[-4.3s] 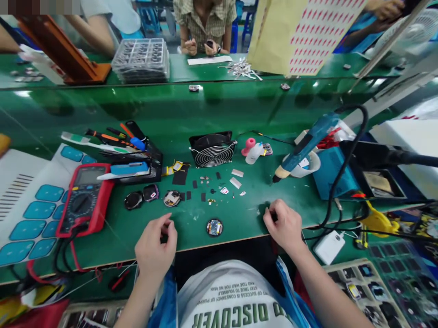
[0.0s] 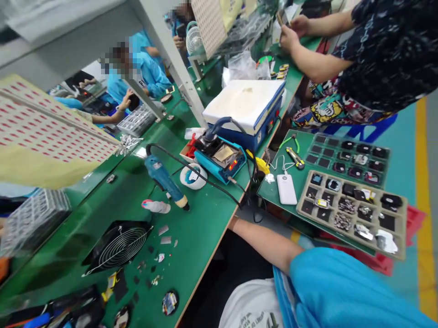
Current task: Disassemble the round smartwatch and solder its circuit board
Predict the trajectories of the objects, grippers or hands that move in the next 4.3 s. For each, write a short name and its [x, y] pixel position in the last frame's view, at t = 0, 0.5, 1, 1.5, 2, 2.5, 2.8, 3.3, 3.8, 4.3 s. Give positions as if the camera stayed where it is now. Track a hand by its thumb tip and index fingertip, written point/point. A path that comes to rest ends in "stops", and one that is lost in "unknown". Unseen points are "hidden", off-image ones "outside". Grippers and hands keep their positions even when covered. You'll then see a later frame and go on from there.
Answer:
round smartwatch with exposed circuit board: [170, 302] [170, 302] [170, 302] [172, 309] [178, 310] stops
black tweezers: hidden hidden hidden hidden [190, 270] [181, 289] [178, 289] [182, 290] [182, 295] [184, 303]

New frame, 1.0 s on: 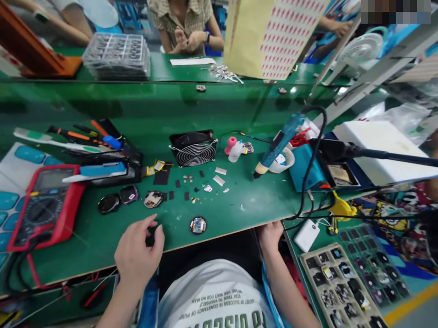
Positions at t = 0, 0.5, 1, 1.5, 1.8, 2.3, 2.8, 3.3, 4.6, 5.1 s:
black tweezers: hidden hidden [250, 219] [232, 224] [230, 222] [232, 225] [235, 230] [233, 236] [233, 224] [231, 235]
left hand: [158, 225]/[158, 216] [190, 238]/[193, 231] [196, 240]/[194, 243] [197, 237]/[198, 240] [198, 237]/[200, 239] [197, 239]/[198, 241] [198, 238]/[201, 236] [199, 236]/[202, 229] [200, 240]/[198, 246] [199, 238]/[198, 246]
right hand: [267, 208]/[262, 209] [281, 246]/[271, 244] [237, 223]/[234, 222] [218, 231]/[215, 226] [216, 228]/[212, 224] [218, 230]/[215, 227] [219, 233]/[214, 230] [216, 239]/[210, 238] [215, 228]/[213, 228] [216, 239]/[211, 240]

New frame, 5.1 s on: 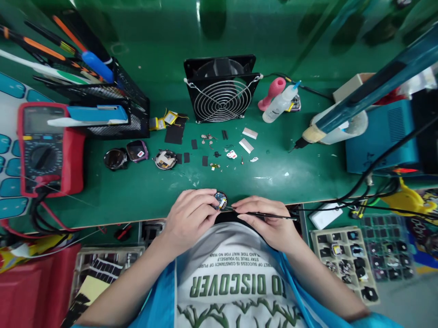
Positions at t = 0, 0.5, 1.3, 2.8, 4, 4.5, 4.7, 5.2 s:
round smartwatch with exposed circuit board: [220, 200] [221, 200] [223, 202] [231, 238] [219, 197] stops
black tweezers: [261, 214] [259, 202] [260, 218] [322, 276] [276, 162] [276, 174] stops
soldering iron with dark blue handle: hidden hidden hidden hidden hidden outside outside [368, 166]
left hand: [217, 209]/[216, 217] [218, 211]/[219, 215] [220, 211]/[221, 210] [225, 251]/[216, 268] [217, 210]/[212, 203] unknown
right hand: [240, 216]/[235, 216] [236, 200]/[231, 202] [235, 211]/[231, 211] [274, 267]/[270, 270] [268, 170]/[269, 182] outside unknown

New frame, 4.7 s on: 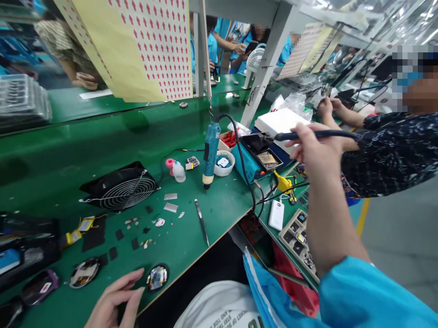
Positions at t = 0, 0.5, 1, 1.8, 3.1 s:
black tweezers: [202, 222] [202, 222] [202, 222] hidden outside
soldering iron with dark blue handle: [289, 137] [237, 190] [206, 211] [189, 252] [180, 268]
right hand: [295, 124]/[293, 135] [229, 197]/[228, 190] [196, 232]/[209, 238] [178, 301]/[186, 301] [177, 297]/[175, 307]

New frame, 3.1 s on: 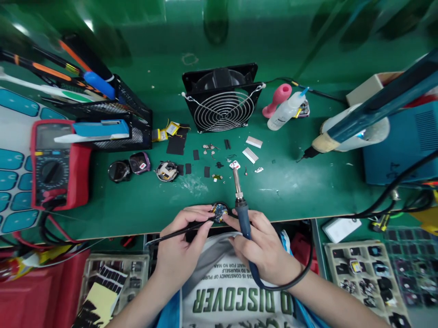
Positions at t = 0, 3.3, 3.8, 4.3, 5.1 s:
round smartwatch with exposed circuit board: [219, 212] hidden hidden [206, 239] [218, 213]
black tweezers: [179, 232] hidden hidden [186, 209] [181, 240]

